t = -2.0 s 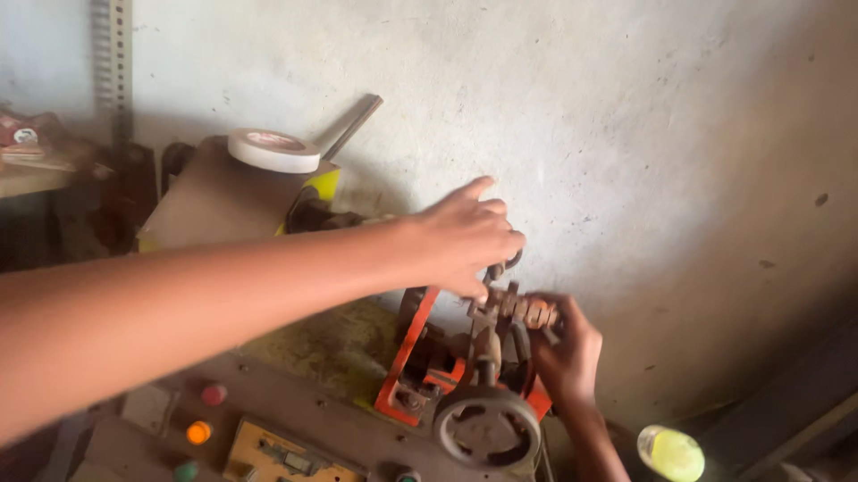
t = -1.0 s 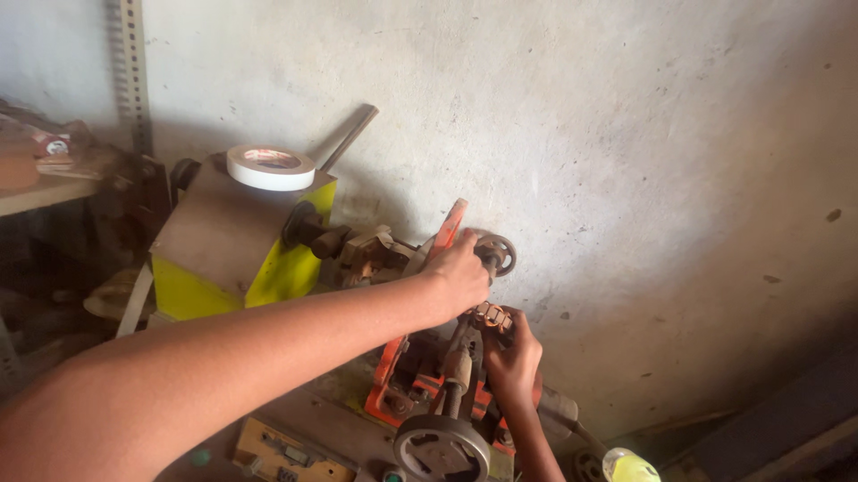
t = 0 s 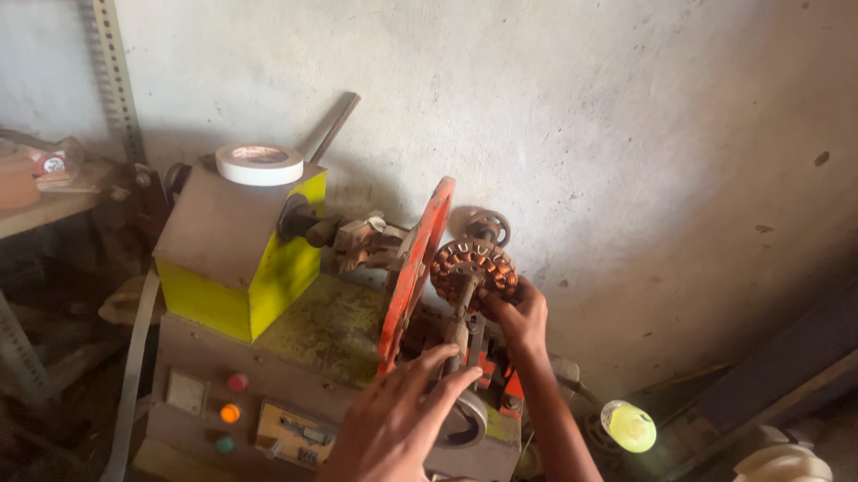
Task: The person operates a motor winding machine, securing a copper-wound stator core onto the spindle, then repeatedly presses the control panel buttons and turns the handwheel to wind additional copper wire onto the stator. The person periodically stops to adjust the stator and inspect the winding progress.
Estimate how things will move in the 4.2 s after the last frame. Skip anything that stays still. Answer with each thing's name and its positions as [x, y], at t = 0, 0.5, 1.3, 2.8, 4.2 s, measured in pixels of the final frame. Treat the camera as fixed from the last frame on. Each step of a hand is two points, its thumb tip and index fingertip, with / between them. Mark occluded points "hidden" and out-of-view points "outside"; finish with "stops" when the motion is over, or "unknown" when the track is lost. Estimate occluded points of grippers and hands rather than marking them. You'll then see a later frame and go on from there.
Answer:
left hand: [486, 468]/[470, 363] [456, 414]/[411, 380] [486, 477]/[467, 391] [493, 430]/[439, 368] [472, 398]/[441, 388]

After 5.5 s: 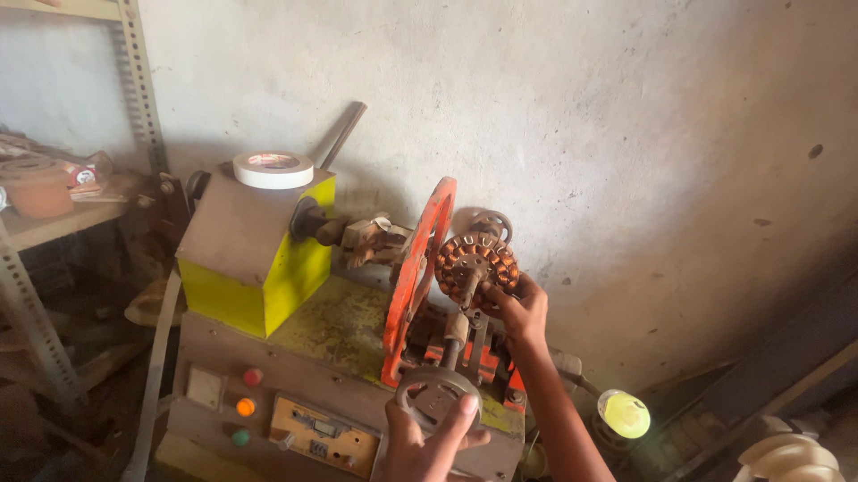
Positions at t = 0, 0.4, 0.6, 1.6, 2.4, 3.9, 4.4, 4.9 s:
large grey metal handwheel: [438, 403] [453, 403] [445, 401] [440, 401] [440, 404] [464, 404] [448, 403] [456, 404]
left hand: [467, 396]/[431, 370] [456, 433]/[456, 357] [511, 439]/[400, 338] [426, 378]/[453, 378] [491, 434]/[406, 349] [491, 425]/[470, 352] [488, 422]/[488, 386] [465, 435]/[479, 384]

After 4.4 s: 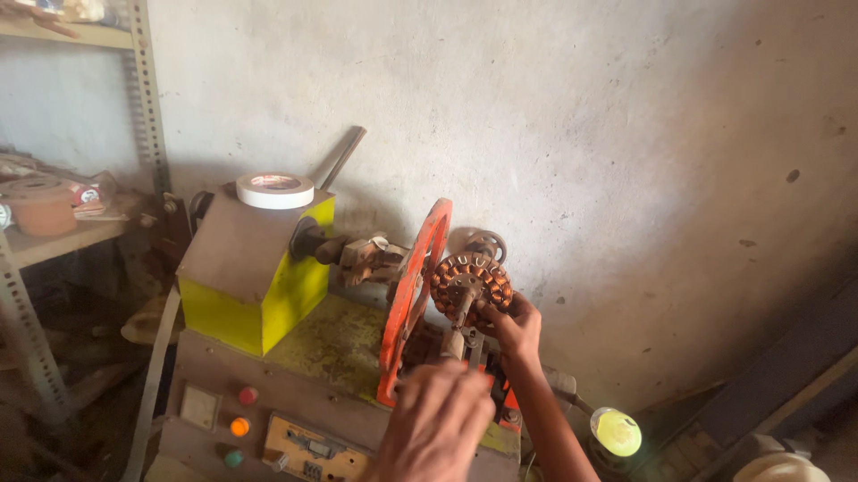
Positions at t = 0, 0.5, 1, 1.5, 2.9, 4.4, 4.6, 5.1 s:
left hand: [481, 436]/[481, 400] [459, 450]/[473, 399] [485, 427]/[432, 361] [487, 436]/[406, 372] [458, 446]/[512, 418] [423, 441]/[455, 377] [436, 404]/[427, 347] [464, 381]/[463, 359]
right hand: [485, 304]/[489, 294] [484, 304]/[488, 297] [484, 304]/[487, 295] [484, 301]/[489, 295] [487, 306]/[487, 297] [482, 306]/[483, 297] [503, 325]/[504, 305] [507, 281]/[515, 274]

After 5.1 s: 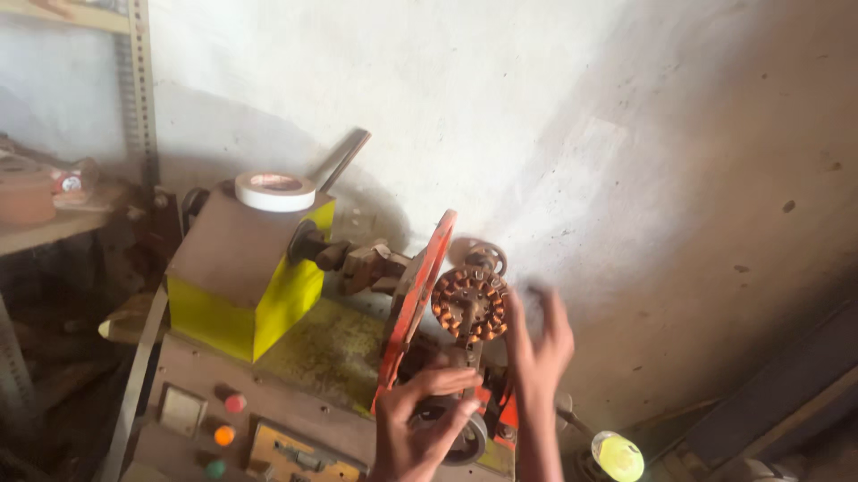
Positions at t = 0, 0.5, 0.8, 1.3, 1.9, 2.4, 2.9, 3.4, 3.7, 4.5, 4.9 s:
large grey metal handwheel: [449, 431] [462, 421] [458, 433] [454, 411] [454, 412] [471, 414] [464, 401] [457, 427] [458, 412] stops
left hand: [466, 401]/[465, 378] outside/[469, 443] outside/[476, 465] [520, 462]/[473, 417] [510, 431]/[481, 431] [495, 454]/[480, 444] [510, 403]/[491, 419] [480, 434]/[437, 405] [488, 430]/[459, 403] [493, 426]/[455, 408] [491, 442]/[467, 414]
right hand: [512, 299]/[519, 292] [468, 273]/[481, 264] [468, 274]/[482, 265] [464, 274]/[477, 270] [469, 269]/[483, 267] [466, 267]/[485, 266] [467, 268]/[484, 269] [467, 269]/[488, 268] [478, 268]/[494, 273] [468, 269]/[491, 270] [469, 275]/[493, 275]

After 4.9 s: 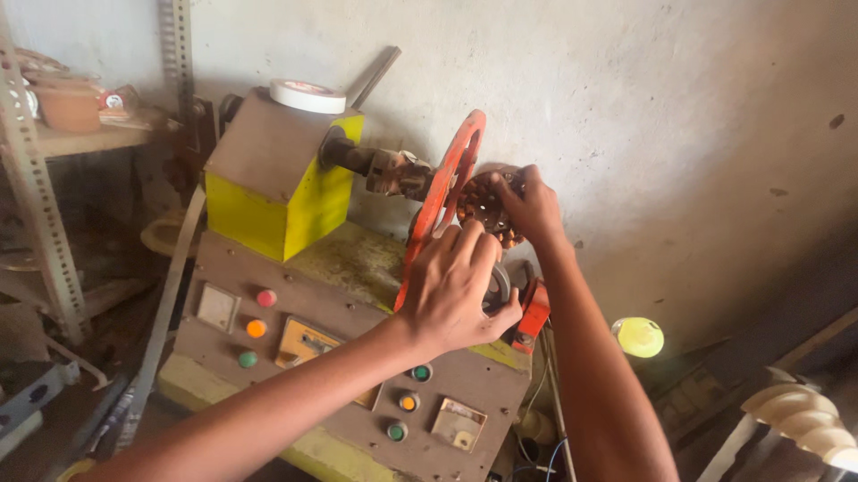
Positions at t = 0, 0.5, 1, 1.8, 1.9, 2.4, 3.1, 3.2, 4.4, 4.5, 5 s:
large grey metal handwheel: [483, 284] [484, 286] [482, 285] [485, 283] [482, 281] [468, 283] [453, 280] stops
lever with yellow-green knob: [638, 336] [638, 336] [638, 336] [638, 336] [570, 327] [610, 224] [599, 223] stops
left hand: [515, 291]/[493, 262] [513, 290]/[490, 262] [516, 274]/[479, 248] [517, 280]/[479, 254] [507, 271]/[472, 254] [501, 289]/[466, 255] [412, 381]/[381, 320] [421, 368]/[376, 312] [401, 350]/[394, 307] stops
right hand: [495, 178]/[519, 184] [492, 194]/[522, 185] [483, 195]/[501, 174] [584, 271]/[597, 260] [593, 319]/[605, 327] [610, 189]/[625, 198] [583, 226]/[612, 207] stops

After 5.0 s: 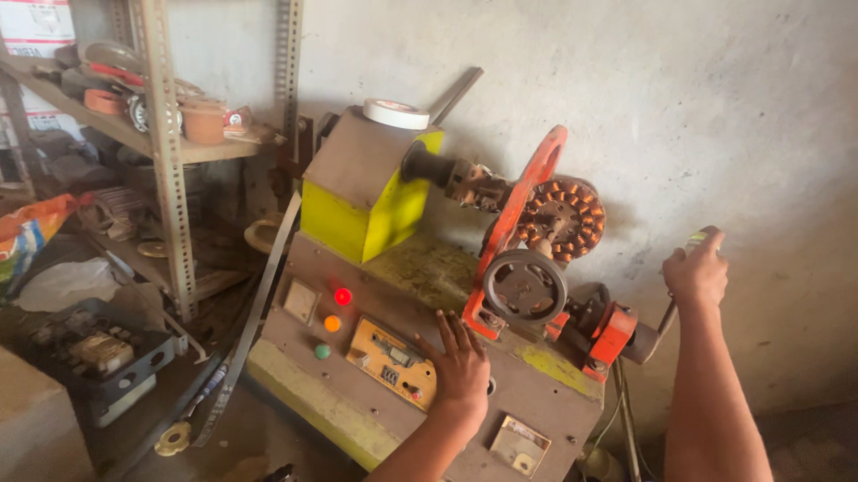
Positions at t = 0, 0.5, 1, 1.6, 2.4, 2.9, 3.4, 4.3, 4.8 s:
right hand: [675, 248]/[708, 230] [674, 249]/[707, 229] [676, 249]/[711, 228] [684, 250]/[720, 229] [683, 249]/[723, 227] [683, 250]/[723, 230] [691, 244]/[719, 237] [695, 250]/[727, 233] [695, 251]/[728, 234]

